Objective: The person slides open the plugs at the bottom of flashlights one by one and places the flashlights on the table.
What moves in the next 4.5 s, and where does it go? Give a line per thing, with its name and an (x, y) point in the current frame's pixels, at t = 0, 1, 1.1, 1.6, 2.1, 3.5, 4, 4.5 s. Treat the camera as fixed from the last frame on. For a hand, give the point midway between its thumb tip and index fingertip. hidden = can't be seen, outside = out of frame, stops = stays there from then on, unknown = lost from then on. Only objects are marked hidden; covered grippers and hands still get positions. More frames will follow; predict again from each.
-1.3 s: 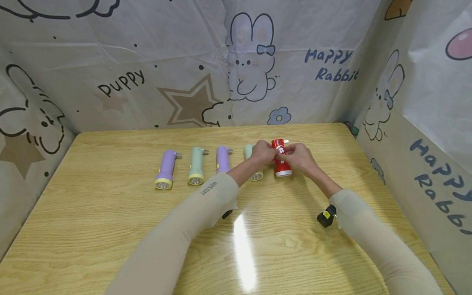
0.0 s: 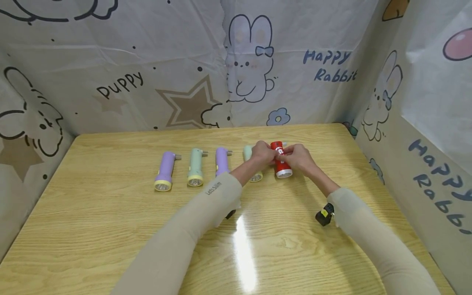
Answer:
left hand: (268, 153) (269, 154) (269, 155) (269, 154) (269, 155) (271, 154) (267, 144) (258, 131)

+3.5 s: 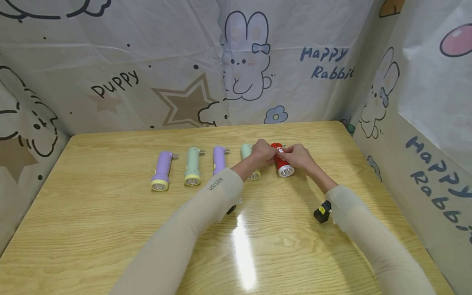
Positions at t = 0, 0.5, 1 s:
left hand: (268, 152) (264, 143) (255, 129)

